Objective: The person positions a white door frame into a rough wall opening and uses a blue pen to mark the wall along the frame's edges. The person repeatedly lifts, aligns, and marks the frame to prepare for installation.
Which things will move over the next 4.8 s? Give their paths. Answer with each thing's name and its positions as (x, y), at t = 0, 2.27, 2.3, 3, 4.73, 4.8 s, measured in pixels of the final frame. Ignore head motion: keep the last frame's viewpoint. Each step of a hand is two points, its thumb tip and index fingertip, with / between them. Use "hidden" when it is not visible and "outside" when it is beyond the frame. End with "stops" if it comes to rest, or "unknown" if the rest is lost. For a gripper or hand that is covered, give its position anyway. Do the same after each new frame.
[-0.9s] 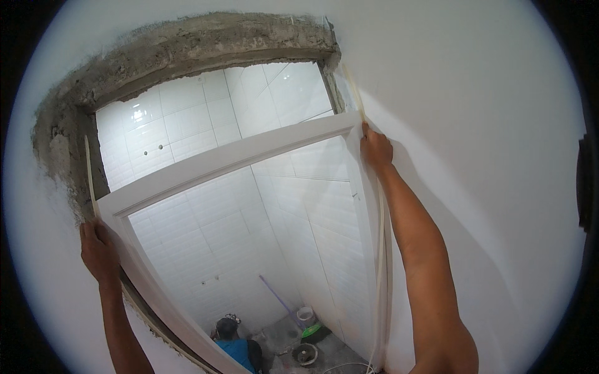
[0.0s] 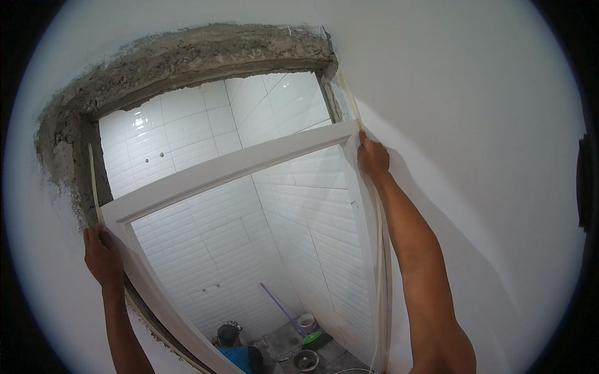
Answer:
translucent water-level hose: (97, 208) (132, 187) (132, 187) (134, 186) (342, 362) (342, 365)
left hand: (99, 231)/(98, 229) (122, 230)/(119, 227) (123, 230)/(119, 226) (121, 231)/(114, 226) (328, 373)/outside outside
right hand: (363, 146)/(362, 131) (371, 127)/(374, 137) (371, 127)/(374, 137) (375, 126)/(377, 121) (383, 363)/(382, 355) (364, 367)/(363, 360)

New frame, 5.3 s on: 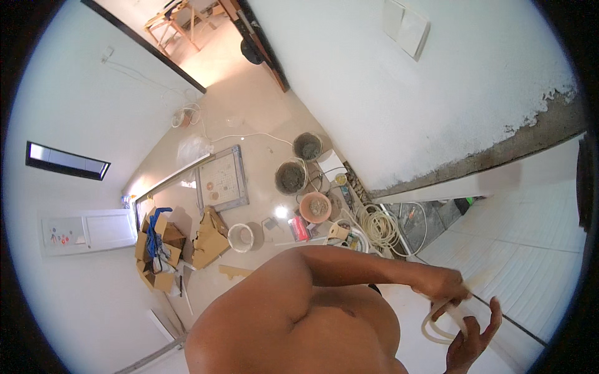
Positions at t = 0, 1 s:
translucent water-level hose: (449, 313) (458, 302)
left hand: (465, 307)/(439, 315) (447, 306)/(456, 294)
right hand: (461, 319)/(482, 302) (465, 299)/(461, 301)

